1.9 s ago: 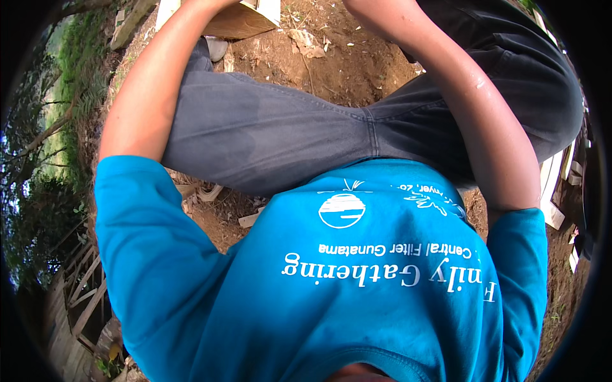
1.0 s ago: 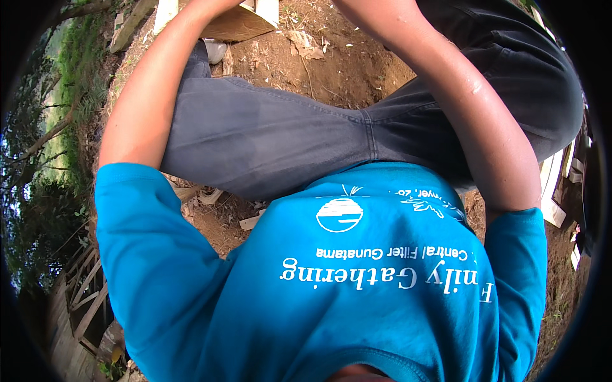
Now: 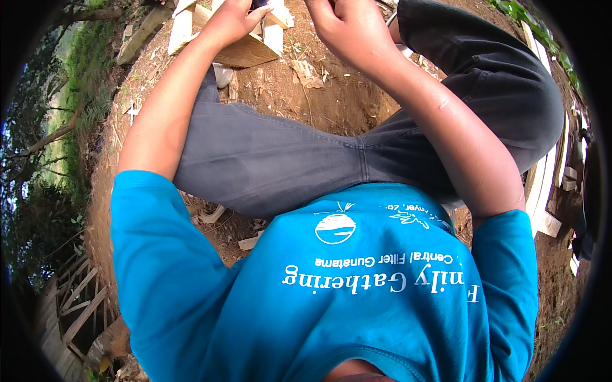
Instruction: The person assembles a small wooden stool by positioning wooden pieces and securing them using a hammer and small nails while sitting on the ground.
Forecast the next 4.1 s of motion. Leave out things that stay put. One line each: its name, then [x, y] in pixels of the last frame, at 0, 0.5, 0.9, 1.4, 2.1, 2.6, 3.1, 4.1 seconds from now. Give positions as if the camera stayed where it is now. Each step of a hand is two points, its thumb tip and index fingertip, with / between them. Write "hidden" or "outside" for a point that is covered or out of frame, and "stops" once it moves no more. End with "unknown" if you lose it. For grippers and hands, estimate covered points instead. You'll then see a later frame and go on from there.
wooden-handled hammer: hidden hidden [382, 78] outside outside [387, 90] [385, 91] [382, 93]
left hand: [265, 8]/outside [272, 14]/[270, 4] [277, 9]/outside [272, 13]/outside [275, 6]/outside [271, 10]/[263, 7] stops
right hand: outside outside outside outside outside [314, 17]/[310, 1] [324, 14]/outside [315, 1]/outside

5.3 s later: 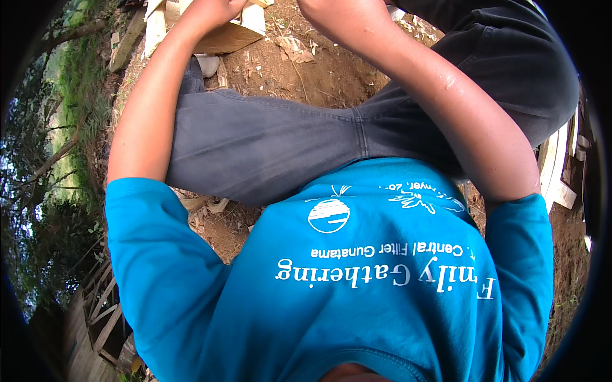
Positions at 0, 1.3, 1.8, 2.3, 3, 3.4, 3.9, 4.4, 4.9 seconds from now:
left hand: outside outside outside outside outside outside [247, 2]/outside outside outside

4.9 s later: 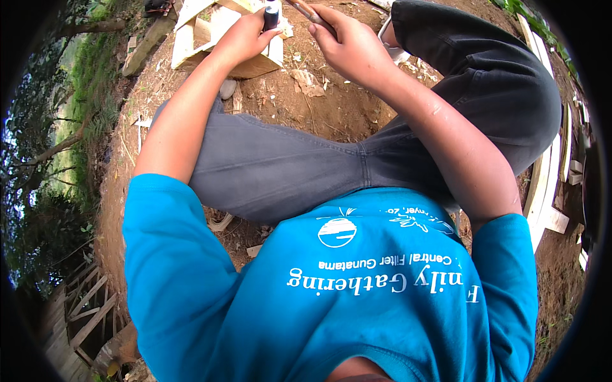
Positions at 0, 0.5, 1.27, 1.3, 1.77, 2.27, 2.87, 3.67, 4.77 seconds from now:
wooden-handled hammer: [308, 12] [327, 11] [338, 24] [342, 25] [312, 32] [334, 1] outside [454, 24] [407, 21]
blue-handled chisel: [271, 19] [261, 16] [264, 21] [264, 21] [268, 24] [283, 14] outside [355, 7] [320, 8]
small wooden stool: [241, 52] [241, 52] [241, 52] [241, 52] [241, 52] [241, 52] [227, 43] [251, 45] [259, 48]
left hand: [276, 27]/[270, 19] [268, 26]/[263, 20] [270, 30]/[269, 24] [271, 30]/[270, 23] [269, 34]/[264, 26] [295, 24]/[288, 10] [225, 37]/[211, 12] [267, 37]/[246, 34] [317, 0]/outside
right hand: [315, 21]/outside [311, 9]/outside [308, 14]/outside [311, 14]/outside [317, 45]/[308, 15] [312, 17]/[322, 13] outside outside outside

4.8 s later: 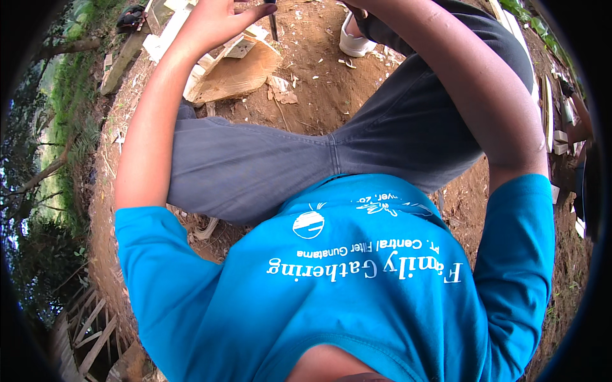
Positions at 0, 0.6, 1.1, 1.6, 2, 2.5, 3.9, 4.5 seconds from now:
wooden-handled hammer: [358, 11] outside outside outside outside outside outside outside
blue-handled chisel: [272, 11] outside outside [216, 2] [209, 9] [208, 20] [208, 19] [217, 22]
left hand: [268, 5]/outside outside outside [232, 7]/outside [227, 15]/outside [227, 25]/[218, 14] [223, 26]/[212, 10] [235, 27]/[227, 15]

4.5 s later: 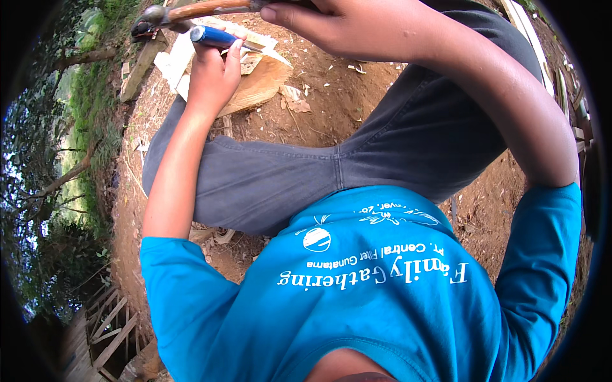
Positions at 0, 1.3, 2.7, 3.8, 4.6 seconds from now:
wooden-handled hammer: [220, 8] [153, 4] hidden hidden hidden
blue-handled chisel: [221, 39] [224, 34] [243, 29] [244, 24] [244, 29]
left hand: [239, 43]/[230, 31] [245, 41]/[234, 29] [256, 38]/[256, 30] [257, 32]/[256, 26] [259, 33]/[252, 27]
right hand: [263, 8]/outside outside outside outside [292, 10]/outside

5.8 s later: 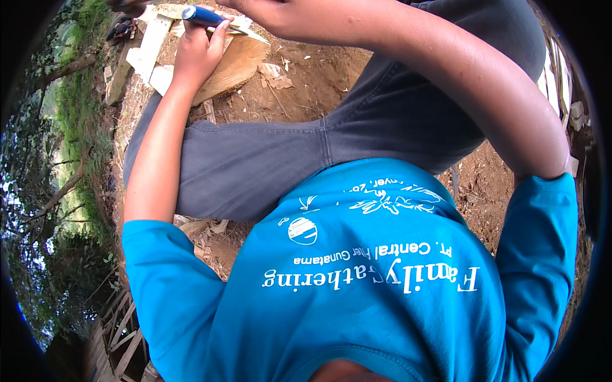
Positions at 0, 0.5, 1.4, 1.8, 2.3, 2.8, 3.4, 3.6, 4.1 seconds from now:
wooden-handled hammer: [134, 4] outside outside outside outside outside outside outside outside

